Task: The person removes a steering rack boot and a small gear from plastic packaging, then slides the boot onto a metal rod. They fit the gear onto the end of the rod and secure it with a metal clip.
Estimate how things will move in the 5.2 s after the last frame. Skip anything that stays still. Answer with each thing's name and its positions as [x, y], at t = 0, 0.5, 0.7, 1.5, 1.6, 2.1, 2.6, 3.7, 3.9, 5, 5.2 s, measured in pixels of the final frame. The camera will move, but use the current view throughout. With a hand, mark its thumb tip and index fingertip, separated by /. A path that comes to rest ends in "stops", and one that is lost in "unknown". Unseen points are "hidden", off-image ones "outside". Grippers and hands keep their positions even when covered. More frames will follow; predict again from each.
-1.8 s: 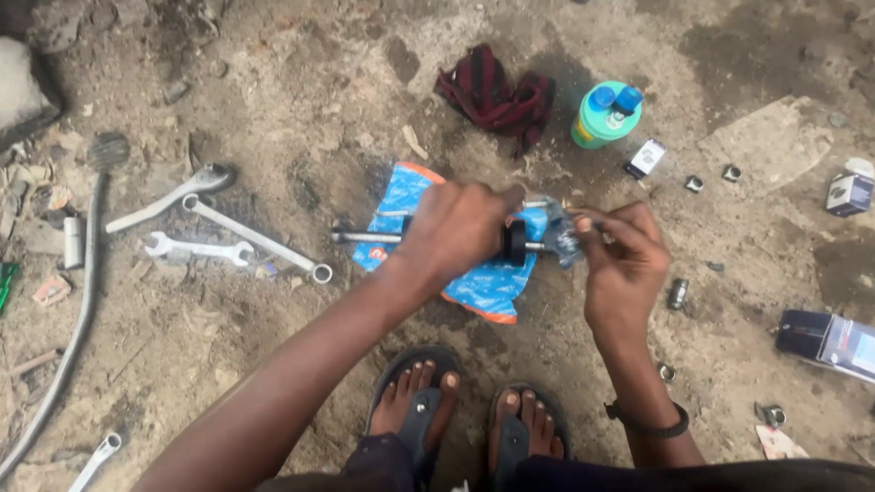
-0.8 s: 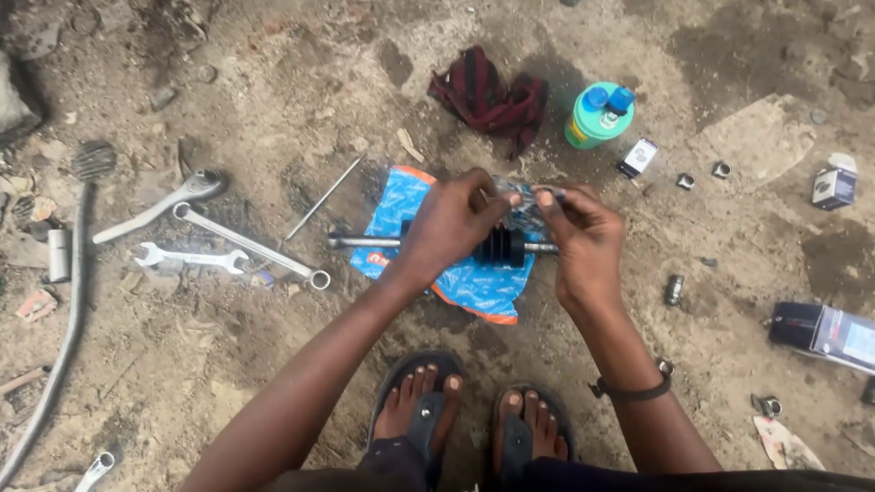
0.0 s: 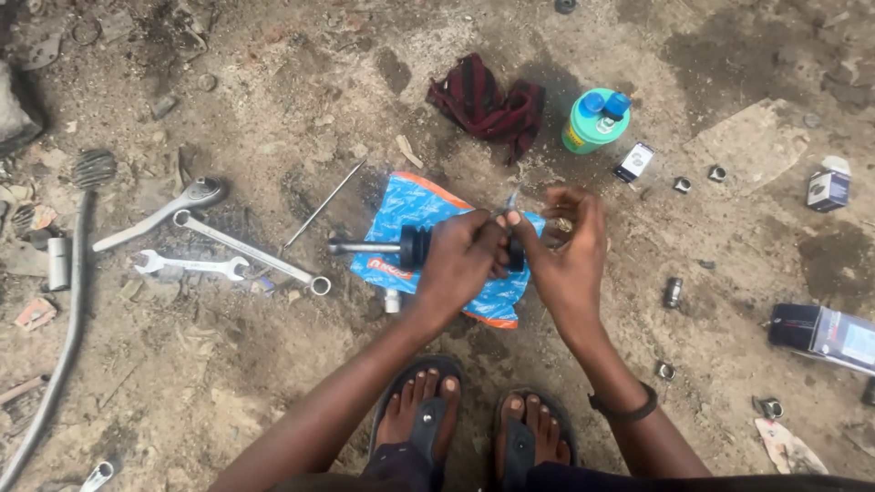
small clear plastic pouch: [514, 208] [520, 177] [521, 164] [510, 206] [519, 207] [525, 206] [496, 256] [430, 147] stops
small ribbed metal gear: hidden hidden hidden hidden hidden hidden [504, 253] [539, 275] [541, 269] [576, 247] [577, 245]
left hand: [502, 230]/[505, 250] [519, 214]/[510, 220] [520, 195]/[506, 198] [507, 220]/[502, 220] [513, 222]/[505, 224] [528, 214]/[518, 220] [506, 215]/[489, 217] [526, 281]/[543, 270] [531, 274]/[545, 264] [571, 237]/[584, 231] [565, 246]/[589, 226]
right hand: [522, 212]/[544, 196] [524, 202]/[522, 190] [529, 186]/[530, 182] [524, 220]/[529, 210] [534, 216]/[539, 206] [552, 214]/[549, 201] [523, 247]/[502, 231] [561, 261]/[532, 254] [555, 273]/[534, 273] [572, 265]/[576, 250] [570, 264]/[578, 247]

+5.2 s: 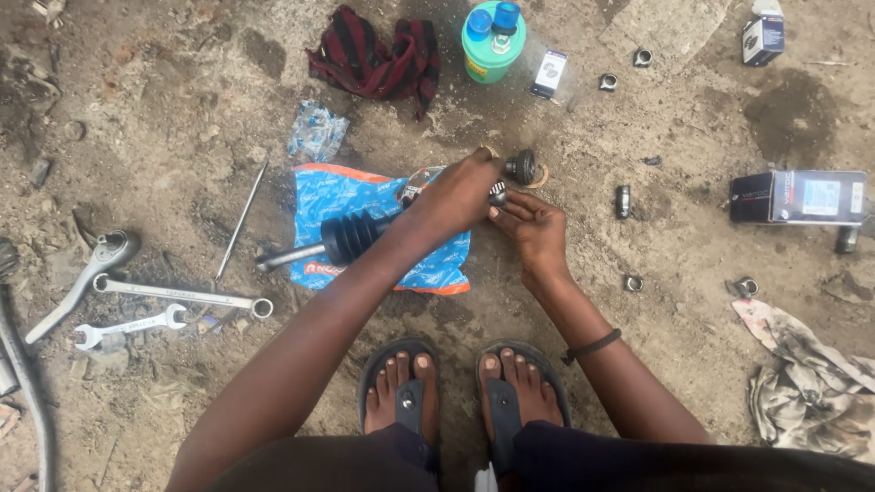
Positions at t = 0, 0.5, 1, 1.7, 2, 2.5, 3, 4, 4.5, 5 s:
small ribbed metal gear: [498, 193] [500, 194] [501, 198] [495, 207] [491, 208] [491, 214] [494, 212] [491, 200] stops
small white and navy box: [548, 72] [548, 72] [548, 72] [548, 72] [548, 72] [548, 72] [548, 72] [548, 72] [564, 74] [486, 199]
left hand: [484, 198]/[502, 169] [484, 210]/[490, 173] [488, 216]/[491, 178] [494, 239]/[498, 197] [489, 236]/[485, 203] [485, 234]/[498, 180] [486, 236]/[491, 191] [487, 213]/[472, 166] [441, 178]/[430, 167] [499, 230]/[493, 171]
right hand: [496, 215]/[502, 193] [502, 218]/[501, 194] [509, 214]/[506, 196] [515, 200]/[505, 211] [509, 203]/[501, 216] [513, 202]/[502, 209] [512, 200]/[503, 207] [559, 165]/[557, 162] [551, 94]/[550, 57] [512, 196]/[488, 195]

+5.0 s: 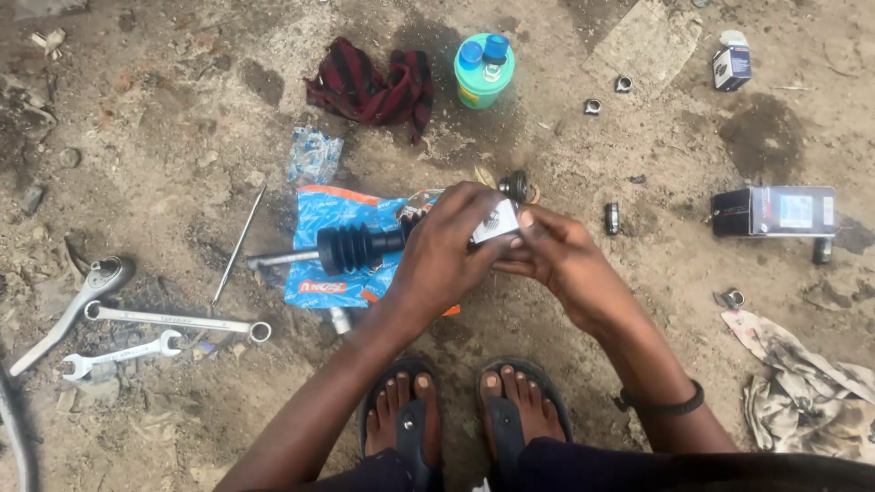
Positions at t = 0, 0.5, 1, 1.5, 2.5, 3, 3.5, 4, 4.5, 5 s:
small white and navy box: [495, 221] [492, 248] [500, 264] [511, 287] [468, 296] [461, 285] [478, 311] [479, 320] [393, 273] hidden
small clear plastic pouch: hidden hidden hidden hidden hidden hidden hidden hidden [514, 306] [485, 280]
left hand: [511, 252]/[504, 196] [495, 264]/[496, 231] [509, 285]/[507, 251] [517, 304]/[508, 281] [471, 316]/[474, 274] [477, 307]/[475, 276] [468, 326]/[482, 284] [483, 337]/[492, 293] [418, 265]/[393, 233] [363, 190]/[330, 156]
right hand: [524, 219]/[499, 218] [518, 252]/[506, 223] [521, 268]/[506, 240] [528, 288]/[501, 256] [491, 295]/[473, 285] [487, 296]/[472, 280] [496, 278]/[460, 288] [501, 275]/[465, 283] [515, 264]/[494, 274] [475, 294]/[474, 265]

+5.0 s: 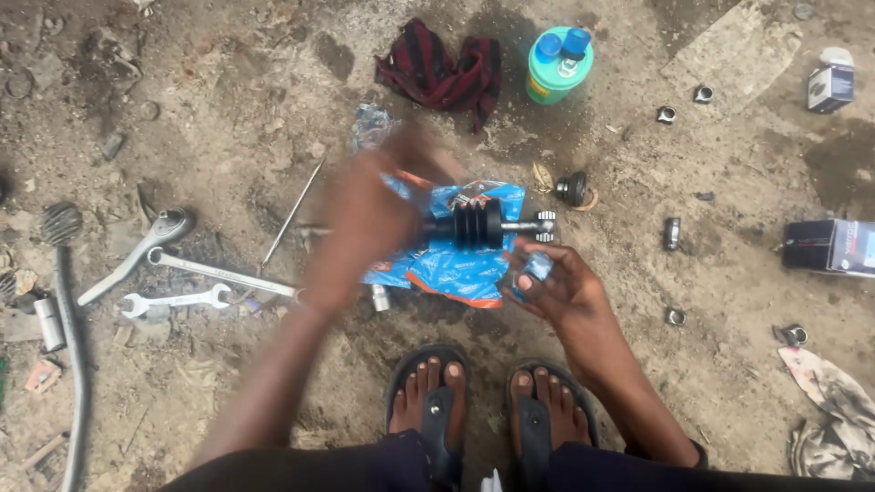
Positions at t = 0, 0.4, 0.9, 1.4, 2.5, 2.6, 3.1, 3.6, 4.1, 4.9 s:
thin metal pick rod: [294, 210] [294, 210] [294, 210] [294, 210] [294, 210] [294, 210] [294, 210] [294, 210] [302, 201] [383, 229]
small clear plastic pouch: [536, 268] [513, 247] [506, 269] [488, 257] [462, 269] [454, 262] [399, 221] [445, 220] [454, 197] [449, 203]
small ribbed metal gear: hidden hidden hidden hidden hidden hidden [398, 238] [457, 233] [450, 207] [458, 212]
left hand: [428, 163]/[400, 124] [520, 265]/[513, 234] [502, 277]/[493, 261] [481, 261]/[480, 256] [446, 264]/[433, 266] [434, 259]/[422, 263] [382, 236]/[381, 239] [374, 229]/[368, 226] [288, 211]/[291, 197] [400, 220]/[414, 213]
right hand: [524, 281]/[526, 252] [517, 280]/[513, 242] [511, 286]/[505, 260] [496, 264]/[498, 254] [471, 246]/[473, 240] [462, 236]/[464, 231] [499, 202]/[487, 206] [456, 209]/[446, 207] [468, 183]/[464, 194] [466, 187]/[462, 180]

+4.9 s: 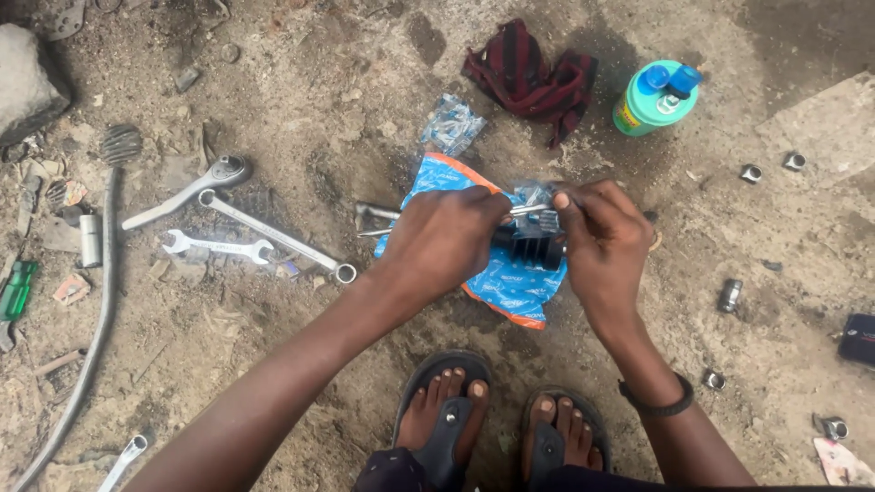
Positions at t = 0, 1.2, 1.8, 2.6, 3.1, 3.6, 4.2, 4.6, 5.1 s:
thin metal pick rod: [458, 220] [323, 207] [317, 213] stops
small clear plastic pouch: [535, 210] [590, 205] [558, 217] [570, 238] [579, 252] [569, 126] [534, 147] stops
small ribbed metal gear: [541, 221] hidden [572, 238] [575, 244] [599, 268] [622, 292] [549, 303] [509, 308] [464, 315]
left hand: [482, 216]/[497, 212] [410, 188]/[410, 175] [572, 261]/[571, 227] [570, 286]/[566, 269] [586, 292]/[589, 262] [585, 199]/[585, 168] [548, 306]/[552, 302] [506, 315]/[513, 303] [463, 322]/[464, 305]
right hand: [557, 198]/[553, 190] [629, 203]/[619, 204] [595, 216]/[586, 213] [611, 225]/[601, 226] [597, 249]/[574, 236] [646, 257]/[604, 252] [574, 291]/[555, 261] [522, 307]/[509, 276] [475, 307]/[474, 295]

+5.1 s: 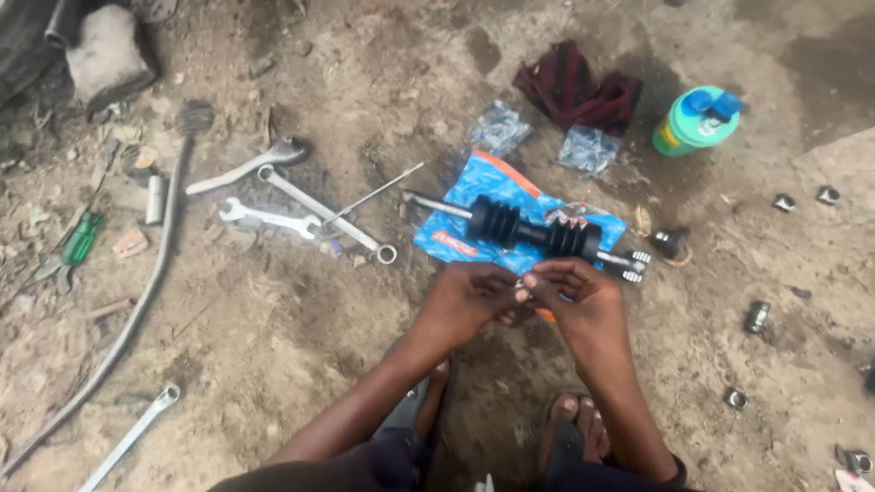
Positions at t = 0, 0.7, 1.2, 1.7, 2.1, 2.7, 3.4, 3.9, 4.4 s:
small ribbed metal gear: [520, 286] [464, 271] [400, 209] [417, 203] [417, 201] [417, 195] [414, 194] [411, 196] hidden
metal shaft with black rubber boots: [533, 234] [533, 234] [533, 234] [555, 237] [550, 237] [553, 230] [553, 228] [549, 230] [546, 230]
left hand: [519, 291]/[519, 277] [458, 287]/[468, 278] [394, 219]/[401, 218] [417, 239]/[407, 230] [418, 221]/[417, 225] [412, 209]/[397, 187] [395, 207]/[412, 170] [398, 203]/[417, 172] [396, 203]/[417, 181]
right hand: [533, 278]/[531, 268] [466, 275]/[470, 258] [447, 177]/[448, 171] [425, 178]/[422, 173] [419, 179]/[419, 176] [429, 190]/[412, 178] [438, 180]/[421, 144] [439, 212]/[441, 188] [436, 210]/[435, 193]

